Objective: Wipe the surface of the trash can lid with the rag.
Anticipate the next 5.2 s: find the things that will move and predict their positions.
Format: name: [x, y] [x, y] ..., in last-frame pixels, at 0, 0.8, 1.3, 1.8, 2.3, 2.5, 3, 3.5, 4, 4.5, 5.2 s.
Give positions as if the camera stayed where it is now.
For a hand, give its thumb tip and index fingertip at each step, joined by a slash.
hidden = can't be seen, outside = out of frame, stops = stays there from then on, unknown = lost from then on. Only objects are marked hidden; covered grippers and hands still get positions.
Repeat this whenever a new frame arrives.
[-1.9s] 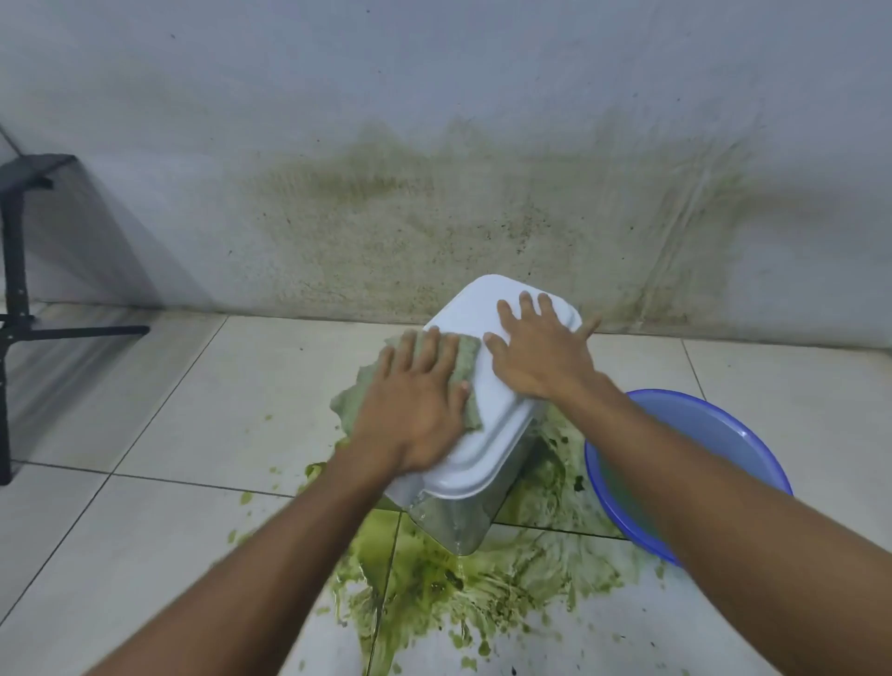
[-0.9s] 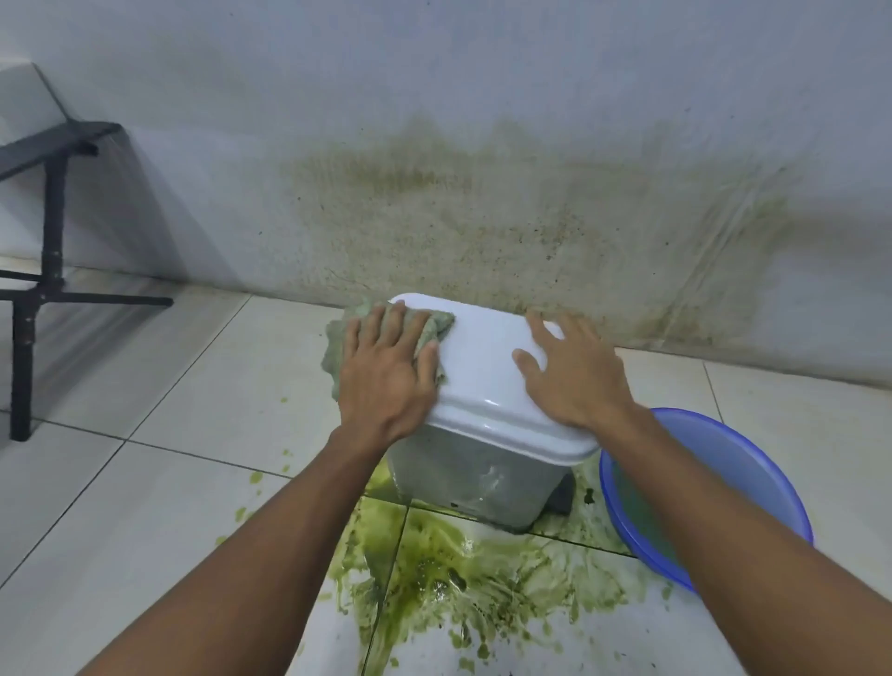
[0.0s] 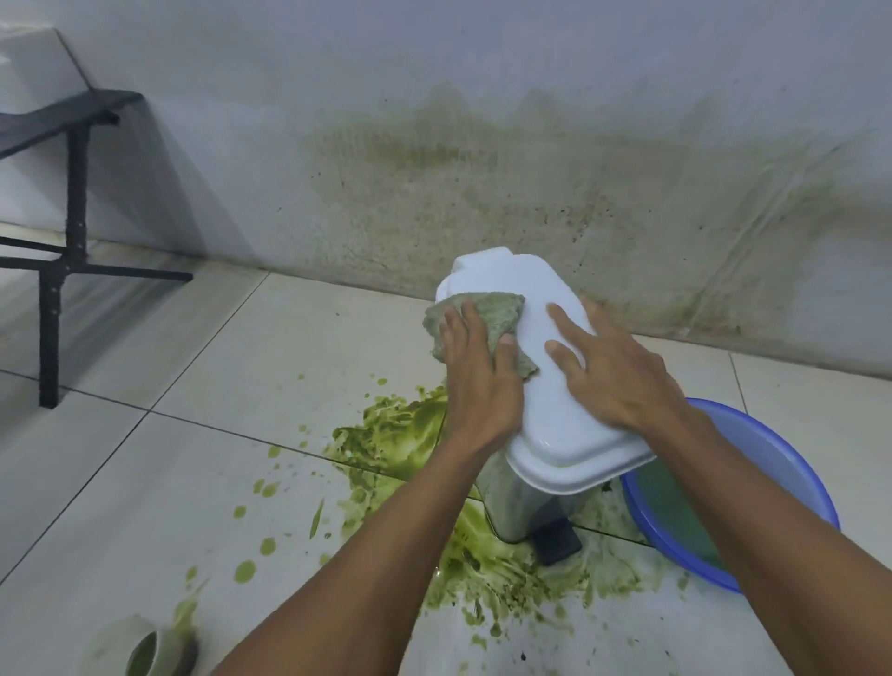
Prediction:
gray pedal trash can with white lid: [541, 404] [541, 388] [547, 410] [529, 411] [523, 396] [524, 387] [526, 372] [523, 372] [520, 374] [519, 372] [520, 380]
green rag: [478, 332] [511, 410] [499, 383] [490, 332] [462, 442] [456, 368] [455, 391] [450, 387] [448, 390] [455, 407] [489, 325]
left hand: [501, 334]/[462, 300] [531, 406]/[492, 362] [505, 391]/[481, 344] [490, 320]/[480, 292] [488, 442]/[448, 394] [448, 366]/[440, 333] [475, 392]/[441, 353] [466, 392]/[439, 354] [458, 387]/[434, 354] [475, 399]/[443, 362] [479, 316]/[489, 300]
right hand: [554, 340]/[554, 299] [562, 339]/[557, 305] [563, 339]/[560, 304] [537, 357]/[560, 317] [537, 352]/[524, 321] [530, 353]/[541, 317] [532, 351]/[546, 316] [529, 350]/[546, 315] [527, 350]/[539, 315] [526, 350]/[538, 314] [518, 358]/[530, 319]

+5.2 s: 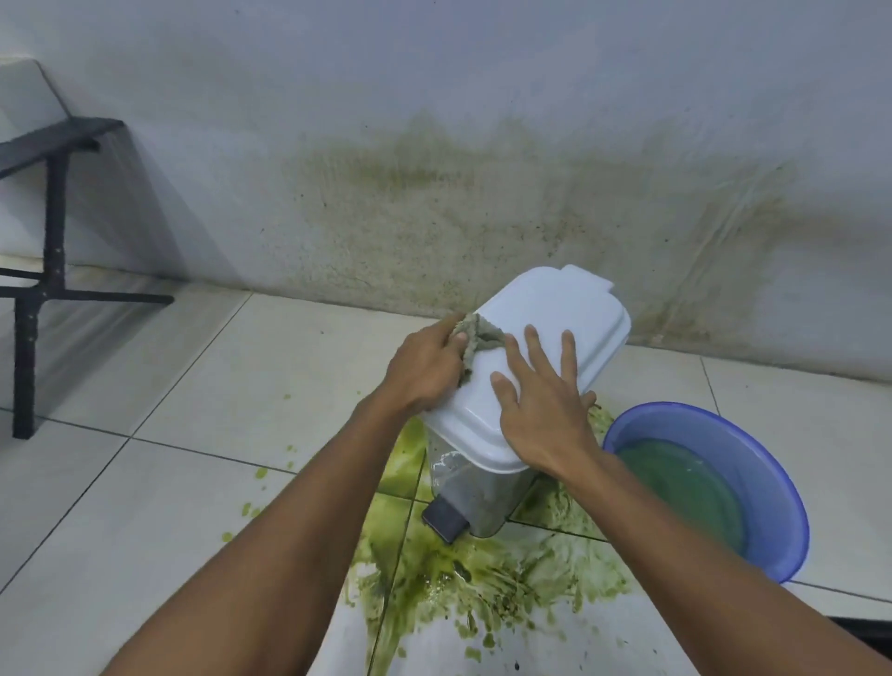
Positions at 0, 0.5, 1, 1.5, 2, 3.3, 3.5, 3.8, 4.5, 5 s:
gray pedal trash can with white lid: [502, 390] [516, 378] [516, 395] [527, 425] [529, 407] [513, 415] [513, 411] [518, 413] [519, 428] [527, 432]
green rag: [471, 339] [560, 291] [587, 281] [468, 326] [496, 300] [430, 343] [444, 325] [431, 328] [435, 332] [445, 374]
left hand: [461, 331]/[470, 315] [558, 288]/[565, 261] [591, 275]/[587, 261] [509, 339]/[515, 299] [504, 299]/[502, 269] [476, 335]/[462, 300] [456, 317]/[440, 288] [442, 322]/[423, 294] [445, 323]/[428, 300] [488, 409]/[492, 352]
right hand: [500, 370]/[509, 332] [463, 395]/[499, 343] [478, 452]/[491, 363] [486, 434]/[515, 382] [553, 429]/[552, 342] [562, 354]/[573, 324] [580, 353]/[596, 324] [605, 355]/[621, 325] [623, 356]/[635, 334] [629, 373]/[627, 342]

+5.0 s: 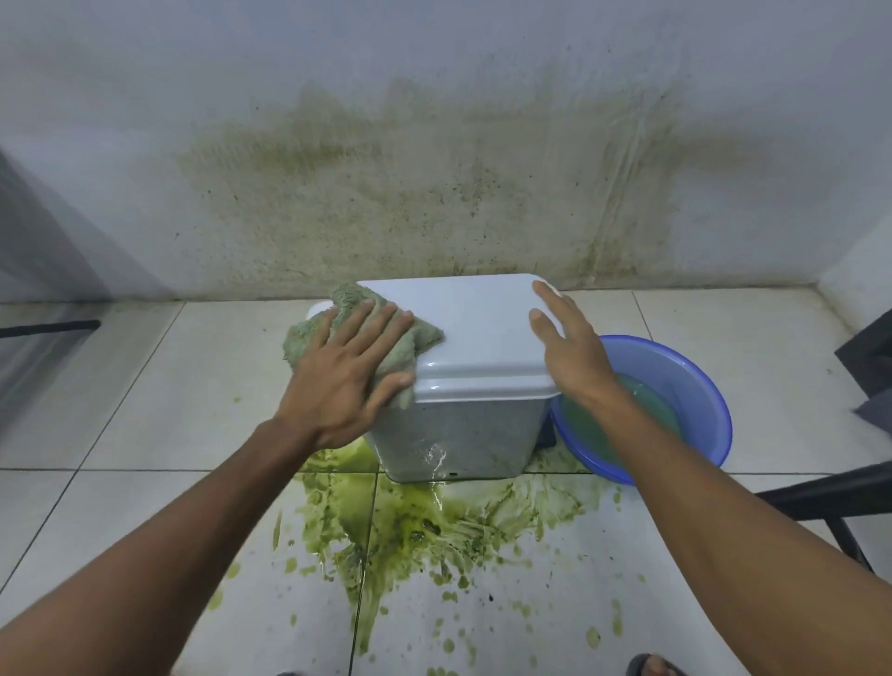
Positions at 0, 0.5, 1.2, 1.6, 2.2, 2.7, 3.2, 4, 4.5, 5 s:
gray pedal trash can with white lid: [453, 383] [447, 385] [446, 382] [450, 382] [450, 384] [445, 383] [440, 379] [444, 375] [446, 401] [445, 413]
green rag: [360, 342] [436, 333] [436, 332] [434, 329] [383, 347] [380, 344] [373, 321] [364, 325] [372, 322] [373, 325]
left hand: [405, 367]/[404, 313] [496, 369]/[494, 299] [487, 371]/[483, 296] [501, 366]/[482, 291] [403, 404]/[416, 325] [427, 394]/[423, 317] [430, 325]/[412, 275] [412, 342]/[395, 283] [418, 327]/[398, 290] [422, 331]/[399, 299]
right hand: [534, 310]/[531, 282] [538, 309]/[528, 283] [545, 317]/[533, 287] [542, 315]/[533, 286] [541, 308]/[546, 288] [539, 323]/[546, 290] [536, 326]/[533, 293] [517, 386]/[514, 318] [523, 372]/[517, 308] [524, 381]/[517, 312]

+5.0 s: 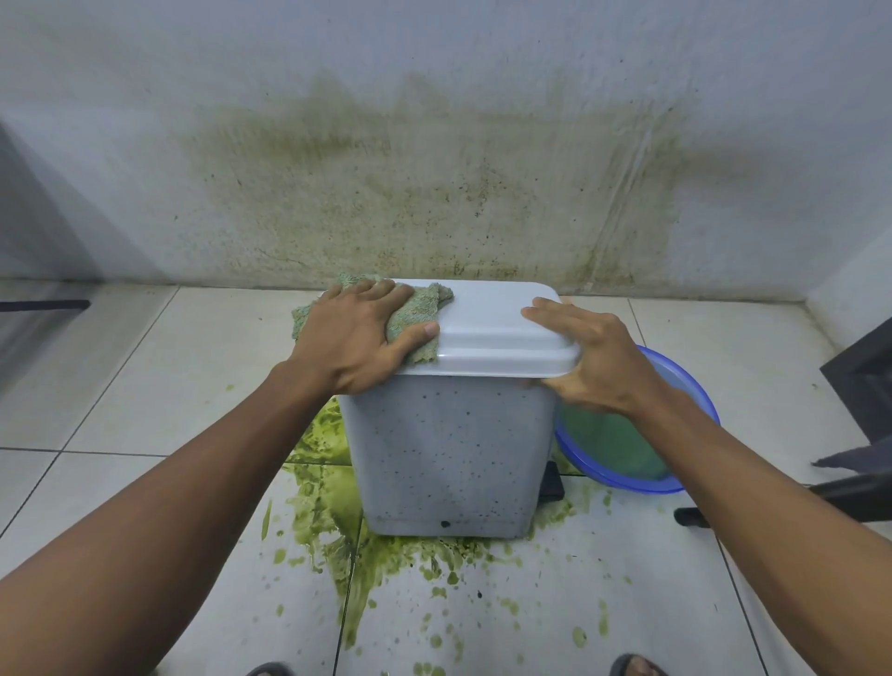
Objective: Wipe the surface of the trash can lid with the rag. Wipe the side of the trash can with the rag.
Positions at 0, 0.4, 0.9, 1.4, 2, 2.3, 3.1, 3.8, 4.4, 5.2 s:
gray pedal trash can with white lid: [449, 407] [444, 402] [455, 398] [453, 373] [456, 366] [453, 366] [454, 370] [454, 391] [450, 390] [446, 385]
green rag: [382, 315] [381, 301] [405, 303] [398, 288] [408, 283] [417, 287] [403, 285] [404, 299] [418, 355] [453, 377]
left hand: [432, 324]/[408, 291] [424, 298]/[398, 280] [439, 352]/[419, 273] [372, 316]/[408, 259] [466, 326]/[446, 253] [468, 283]/[452, 259] [435, 314]/[420, 262] [436, 323]/[422, 275] [462, 394]/[440, 333] [504, 401]/[488, 350]
right hand: [528, 379]/[525, 311] [516, 349]/[517, 293] [526, 338]/[529, 286] [521, 295]/[527, 257] [519, 324]/[538, 269] [522, 328]/[540, 272] [553, 311]/[533, 269] [551, 323]/[534, 285] [511, 311]/[527, 297] [502, 308]/[500, 272]

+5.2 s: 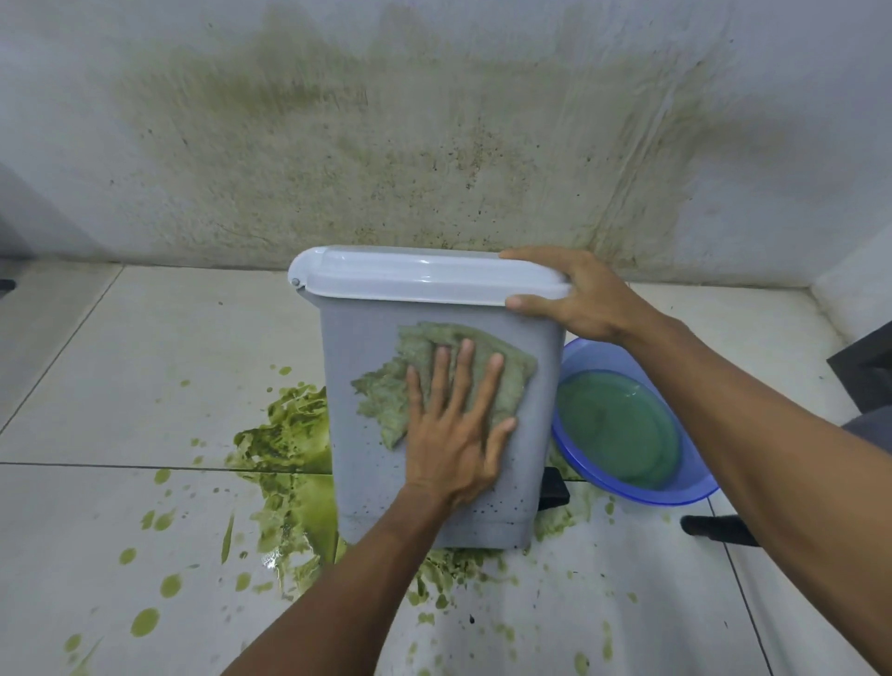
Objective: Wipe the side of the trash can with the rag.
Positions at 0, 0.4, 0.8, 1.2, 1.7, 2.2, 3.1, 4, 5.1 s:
green rag: [443, 382] [444, 360] [404, 380] [416, 399] [443, 435] [483, 412] [459, 390] [472, 509] [441, 496]
left hand: [504, 410]/[486, 350] [499, 365]/[464, 310] [450, 374]/[406, 328] [460, 415]/[436, 361] [473, 470]/[486, 418] [512, 445]/[519, 391] [508, 415]/[498, 357] [465, 540]/[521, 515] [467, 530]/[477, 481]
right hand: [505, 302]/[502, 257] [510, 307]/[504, 255] [513, 341]/[502, 258] [511, 284]/[503, 257] [509, 298]/[506, 260] [506, 296]/[504, 260] [505, 303]/[511, 258] [506, 316]/[514, 256] [508, 319]/[515, 260]

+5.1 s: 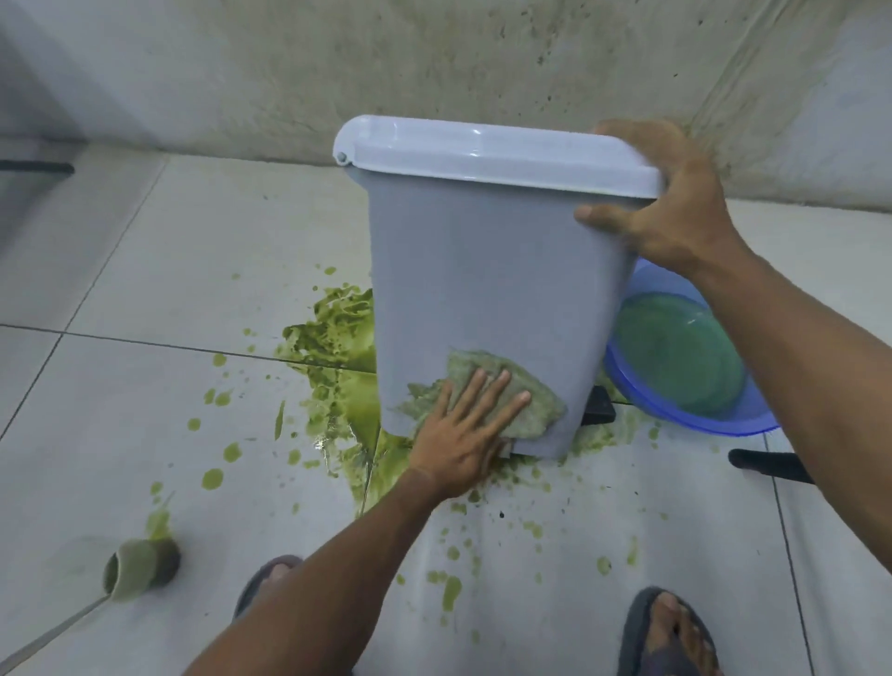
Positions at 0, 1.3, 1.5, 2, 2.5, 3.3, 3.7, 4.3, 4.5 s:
gray pedal trash can with white lid: [491, 286] [491, 283] [488, 284] [487, 285] [491, 287] [495, 301] [491, 304] [486, 299] [490, 296]
green rag: [484, 399] [542, 319] [545, 378] [551, 342] [499, 315] [553, 299] [404, 267] [579, 308] [556, 329]
left hand: [506, 433]/[523, 387] [581, 359]/[588, 304] [565, 418]/[601, 380] [577, 390]/[613, 345] [517, 357]/[553, 317] [576, 345]/[608, 294] [448, 262]/[390, 221] [605, 344]/[635, 297] [568, 360]/[600, 314]
right hand: [582, 208]/[600, 135] [581, 204]/[604, 135] [582, 209]/[601, 139] [581, 211]/[600, 139] [580, 211]/[599, 137] [578, 217]/[599, 143] [585, 186]/[598, 149] [599, 173]/[600, 142] [612, 168]/[604, 140]

